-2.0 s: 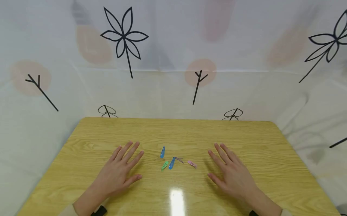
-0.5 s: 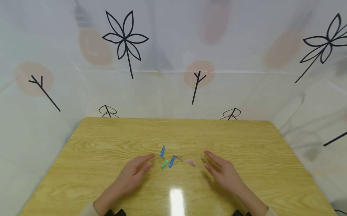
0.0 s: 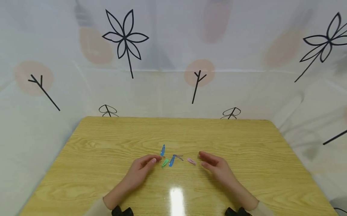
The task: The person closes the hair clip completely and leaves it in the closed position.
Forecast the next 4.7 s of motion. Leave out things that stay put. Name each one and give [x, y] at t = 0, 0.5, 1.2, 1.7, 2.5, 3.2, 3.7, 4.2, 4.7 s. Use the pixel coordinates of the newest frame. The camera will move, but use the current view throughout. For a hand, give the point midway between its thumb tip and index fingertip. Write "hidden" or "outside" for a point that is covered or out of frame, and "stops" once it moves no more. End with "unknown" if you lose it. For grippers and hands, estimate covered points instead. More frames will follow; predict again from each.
pink snap hair clip: [191, 161] [191, 161] [189, 164] [184, 168] [180, 172] stops
left hand: [163, 159] [168, 157] [177, 165] [182, 168] [182, 174] stops
right hand: [205, 158] [198, 162] [198, 164] [193, 166] [188, 171] [187, 175] stops

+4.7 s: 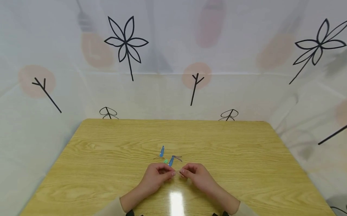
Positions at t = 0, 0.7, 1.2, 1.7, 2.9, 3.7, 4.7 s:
pink snap hair clip: [177, 172] [177, 171] [178, 171] [177, 172] [178, 175] [178, 178] [178, 180]
right hand: [185, 172] [184, 172] [185, 173] [184, 174] [185, 177] [186, 179] [186, 180]

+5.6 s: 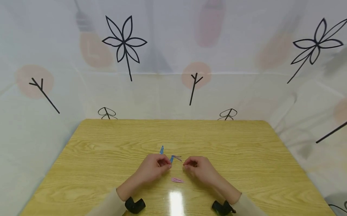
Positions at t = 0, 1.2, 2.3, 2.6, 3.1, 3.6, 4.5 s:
left hand: [176, 167] [178, 157] [177, 155] [178, 152] [177, 151] [177, 156] [177, 161]
right hand: [188, 168] [185, 162] [184, 160] [184, 157] [185, 154] [187, 156] [185, 160]

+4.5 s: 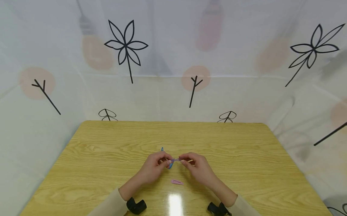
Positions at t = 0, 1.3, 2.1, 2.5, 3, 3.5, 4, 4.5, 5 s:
purple snap hair clip: [175, 160] [177, 163] [177, 165] [177, 165] [177, 165] [177, 169] [176, 175] stops
left hand: [177, 163] [178, 164] [178, 166] [179, 166] [178, 165] [178, 169] [178, 176] stops
right hand: [185, 161] [185, 165] [186, 167] [187, 167] [186, 168] [186, 171] [186, 178] stops

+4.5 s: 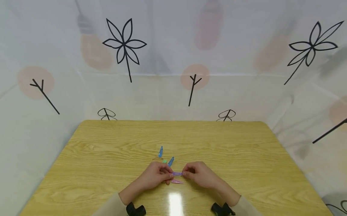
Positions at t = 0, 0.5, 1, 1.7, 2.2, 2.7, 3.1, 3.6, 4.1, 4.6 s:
left hand: [178, 176] [178, 177] [179, 178] [179, 178] [179, 178] [179, 178] [179, 178] [178, 171] [174, 164] [174, 164]
right hand: [187, 175] [187, 176] [187, 178] [186, 178] [185, 178] [185, 177] [185, 176] [186, 169] [183, 161] [179, 159]

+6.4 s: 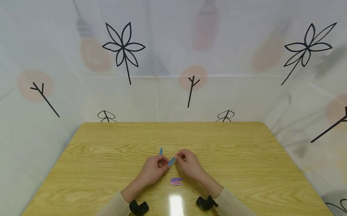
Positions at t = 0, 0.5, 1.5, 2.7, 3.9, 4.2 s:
right hand: [181, 158] [181, 160] [183, 161] [183, 162] stops

